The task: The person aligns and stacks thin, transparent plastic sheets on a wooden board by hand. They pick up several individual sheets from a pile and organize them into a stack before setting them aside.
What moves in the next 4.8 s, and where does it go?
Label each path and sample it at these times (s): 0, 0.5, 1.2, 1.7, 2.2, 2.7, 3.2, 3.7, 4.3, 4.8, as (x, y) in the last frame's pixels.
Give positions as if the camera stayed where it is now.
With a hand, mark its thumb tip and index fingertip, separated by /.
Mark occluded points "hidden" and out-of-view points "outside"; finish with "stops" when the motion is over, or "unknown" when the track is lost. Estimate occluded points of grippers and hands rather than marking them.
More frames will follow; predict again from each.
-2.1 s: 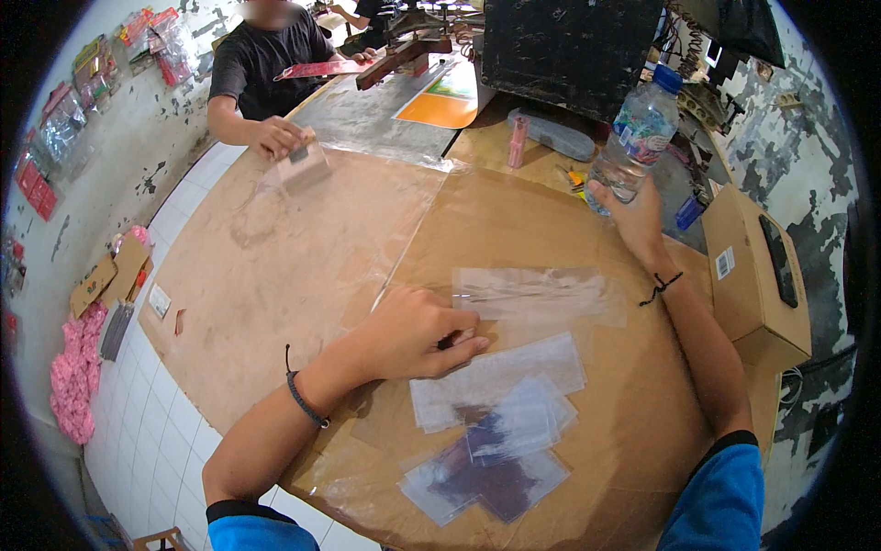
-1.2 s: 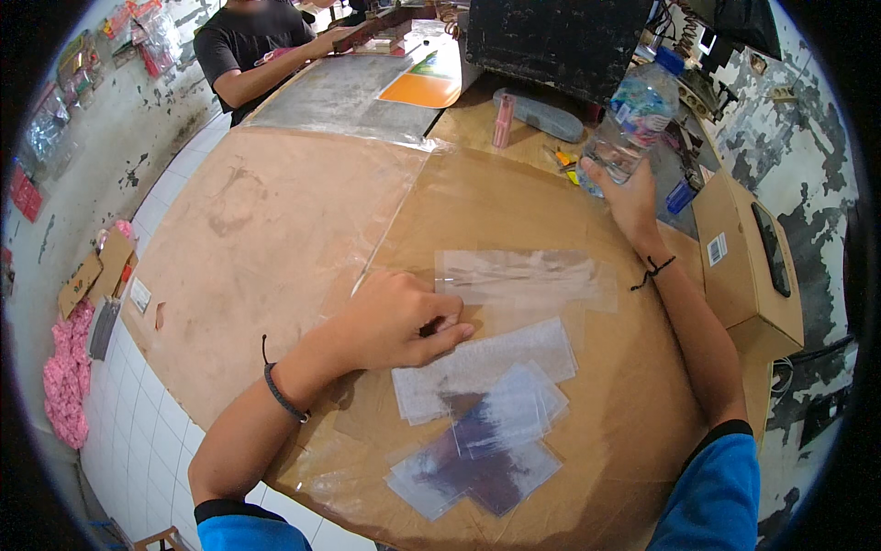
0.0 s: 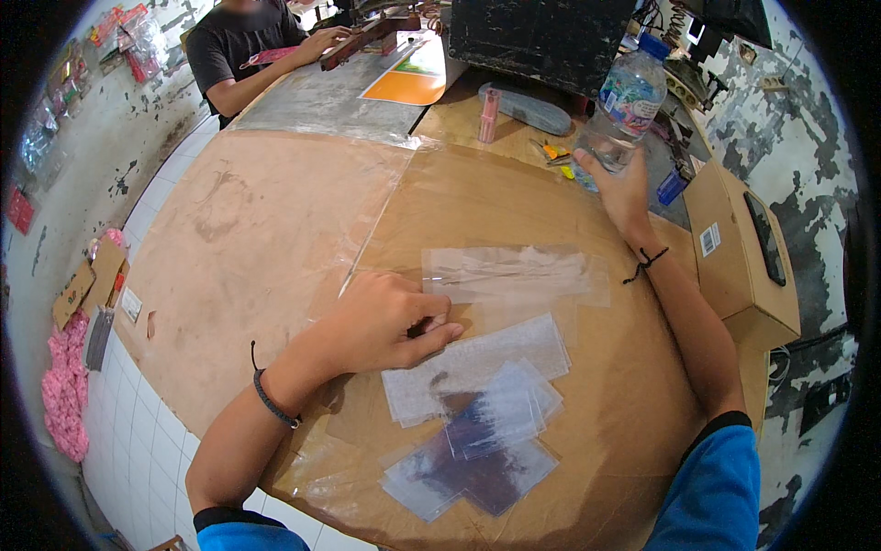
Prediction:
plastic water bottle with blue cap: (621, 112) (617, 108) (623, 108) (622, 110) (606, 105) (617, 109) (618, 108) (603, 103) (632, 124) (648, 123)
right hand: (579, 152)/(610, 133) (579, 154)/(612, 135) (580, 153)/(616, 136) (586, 154)/(621, 138) (575, 154)/(607, 133) (579, 148)/(608, 142) (577, 150)/(610, 138) (575, 153)/(596, 131) (591, 141)/(594, 134) (605, 141)/(636, 132)

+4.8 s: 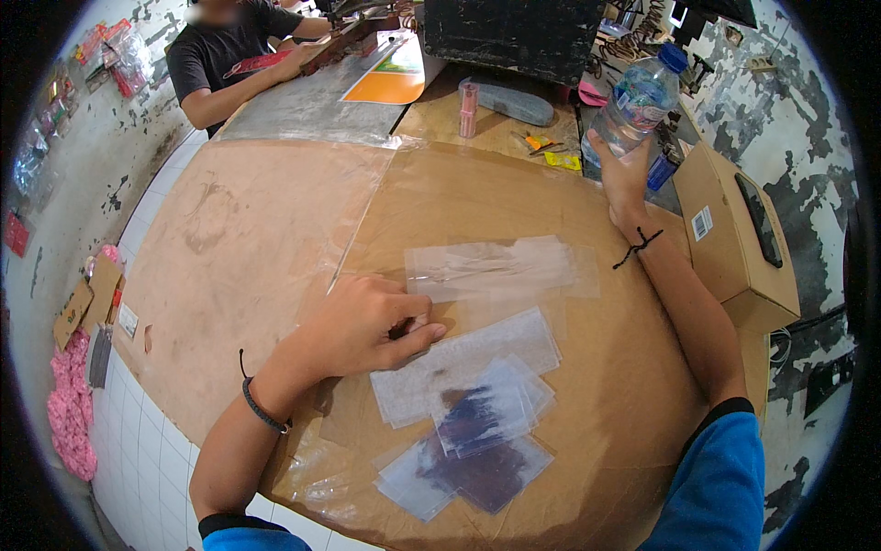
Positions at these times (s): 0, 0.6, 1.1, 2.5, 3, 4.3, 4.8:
plastic water bottle with blue cap: (633, 109) (634, 104) (622, 99) (607, 94) stops
clear plastic sheet: hidden hidden hidden hidden hidden (464, 240) (281, 203)
thin pile of clear plastic strips: (500, 271) (500, 271) (500, 271) (505, 269) (481, 265) (368, 295) (368, 295)
left hand: (439, 332)/(404, 333) (440, 332)/(407, 332) (439, 332)/(403, 332) (428, 315)/(444, 270) (420, 306)/(416, 286) (435, 277)/(416, 245) (235, 212)/(239, 206)
right hand: (590, 129)/(621, 119) (593, 129)/(625, 124) (586, 130)/(616, 122) (569, 135)/(629, 111) (551, 159)/(570, 129) (508, 205)/(508, 198) (312, 188)/(314, 171)

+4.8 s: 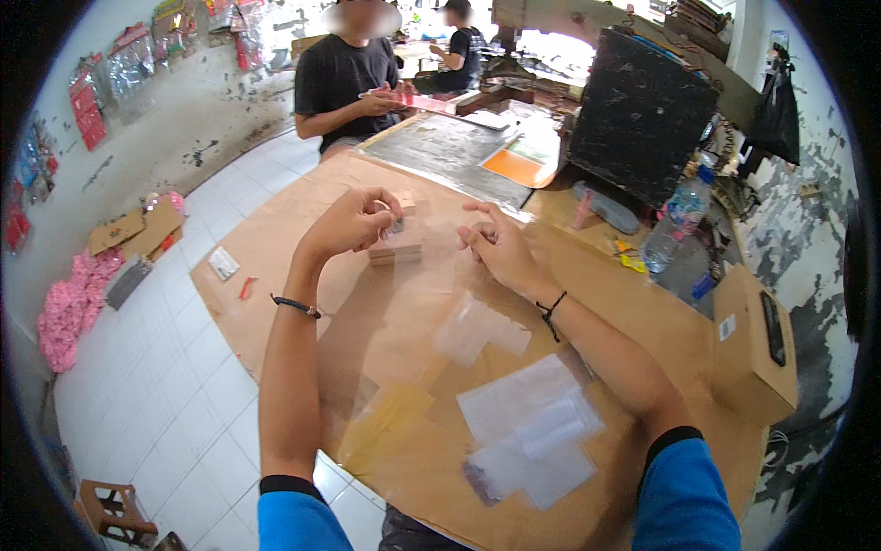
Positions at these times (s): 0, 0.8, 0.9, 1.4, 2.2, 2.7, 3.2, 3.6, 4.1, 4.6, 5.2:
clear plastic sheet: (432, 231) (395, 248) (393, 249) (396, 244) (396, 241) (394, 240) (394, 240) (400, 237) (410, 241) stops
left hand: (394, 222)/(395, 219) (349, 254)/(350, 244) (350, 251)/(351, 243) (347, 239)/(351, 236) (348, 240)/(351, 236) (348, 240)/(352, 238) (345, 241)/(348, 239) (340, 215)/(343, 225) (387, 177)/(379, 178) (532, 354)/(538, 300) (544, 354)/(561, 315)
right hand: (462, 230)/(462, 217) (445, 232)/(430, 232) (445, 230)/(430, 231) (445, 221)/(434, 221) (449, 224)/(436, 219) (448, 224)/(436, 219) (443, 225)/(434, 219) (454, 208)/(444, 206) (542, 224)/(524, 231) (674, 302)/(668, 300) (694, 263)/(708, 267)

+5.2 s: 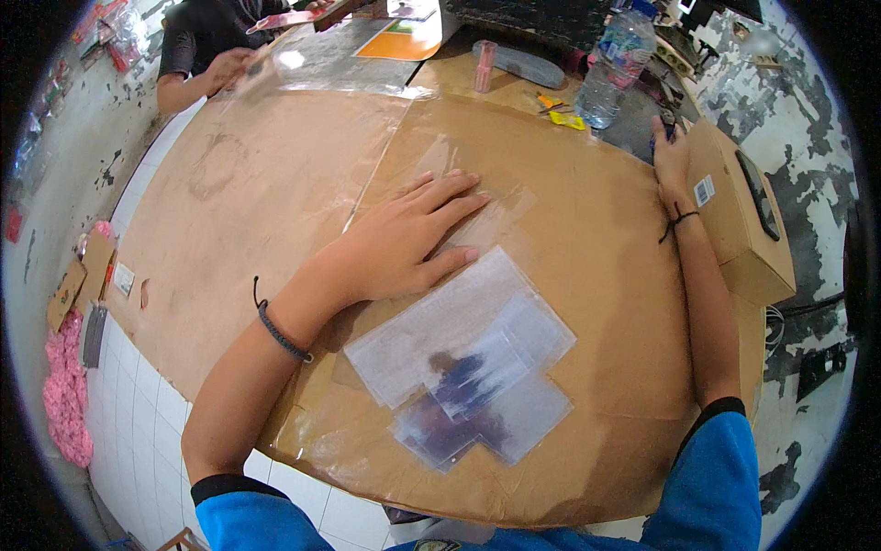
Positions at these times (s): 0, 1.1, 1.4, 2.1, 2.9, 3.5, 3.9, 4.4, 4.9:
blue lighter: (668, 128) (665, 128) (663, 128) (661, 127) (661, 128) (657, 127) (650, 131) (638, 138) (638, 138)
thin pile of clear plastic strips: (475, 207) (475, 207) (475, 207) (475, 207) (475, 207) (475, 207) (475, 207) (448, 237) (422, 238)
right hand: (647, 117)/(664, 123) (681, 106)/(660, 111) (680, 107)/(657, 110) (677, 102)/(658, 110) (675, 109)/(660, 114) (679, 102)/(656, 109) (640, 103)/(654, 116) (677, 100)/(675, 93) (491, 252)/(467, 182)

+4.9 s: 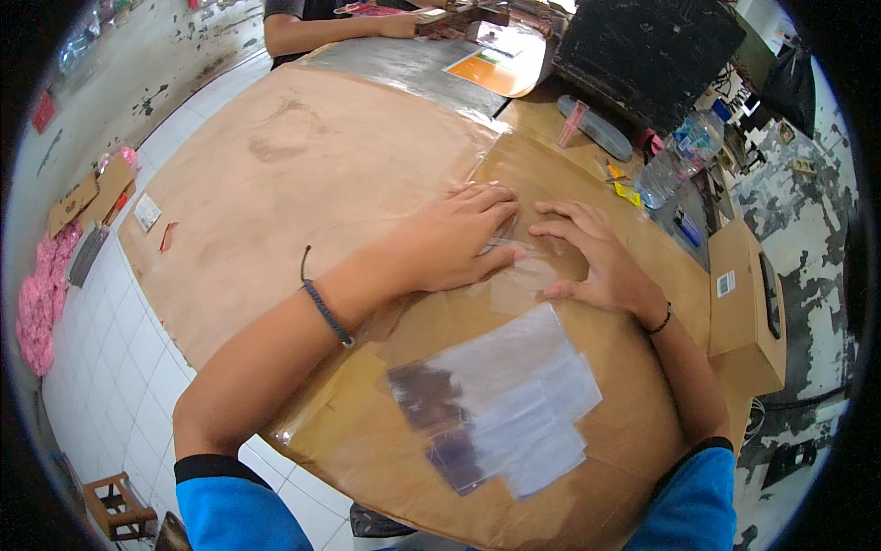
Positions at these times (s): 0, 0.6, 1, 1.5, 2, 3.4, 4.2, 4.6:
clear plastic sheet: hidden (532, 240) (531, 221) (537, 204) (524, 210) (518, 215) stops
thin pile of clear plastic strips: (518, 271) (492, 252) stops
left hand: (514, 262)/(514, 206) (510, 264)/(522, 223) (495, 232)/(492, 189) (473, 221)/(482, 179) (478, 219)/(471, 206) (467, 213)/(484, 163) (469, 217)/(487, 193) (487, 199)/(497, 178)
right hand: (544, 296)/(539, 226) (548, 262)/(549, 220) (555, 249)/(553, 227) (577, 223)/(574, 197) (564, 243)/(566, 201) (560, 236)/(565, 230) stops

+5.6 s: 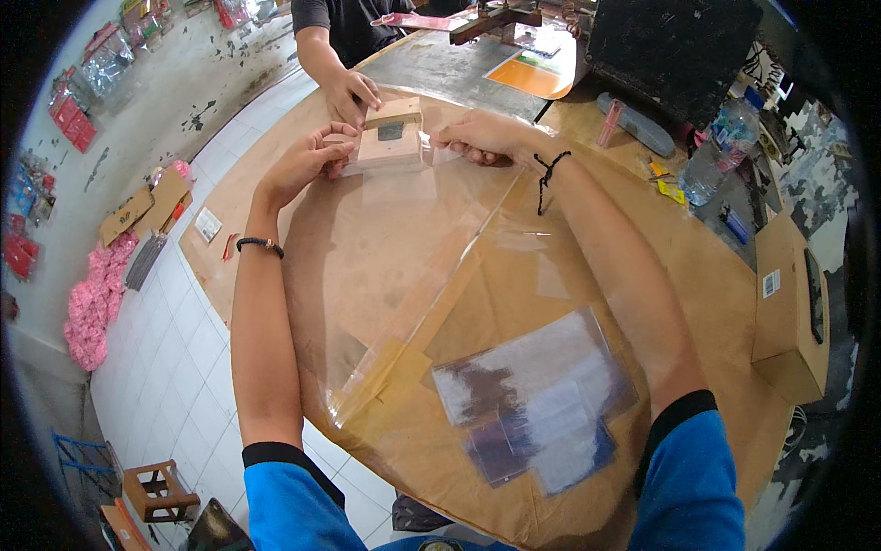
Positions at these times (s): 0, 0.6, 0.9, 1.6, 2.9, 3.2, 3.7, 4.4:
pile of bluish translucent plastic sheets: (535, 399) (535, 399) (535, 399) (535, 399) (535, 399) (535, 399) (522, 412) (515, 430)
left hand: (352, 141)/(356, 137) (345, 138)/(352, 130) (351, 135)/(357, 126) (350, 138)/(359, 127) (579, 329)/(611, 254) (547, 302)/(558, 207) (548, 304)/(574, 230) (550, 303)/(577, 239)
right hand: (435, 137)/(450, 152) (438, 124)/(450, 142) (442, 121)/(462, 140) (446, 124)/(459, 140) (618, 269)/(613, 237) (616, 265)/(611, 236) (591, 480)/(549, 405) (590, 459)/(554, 410)

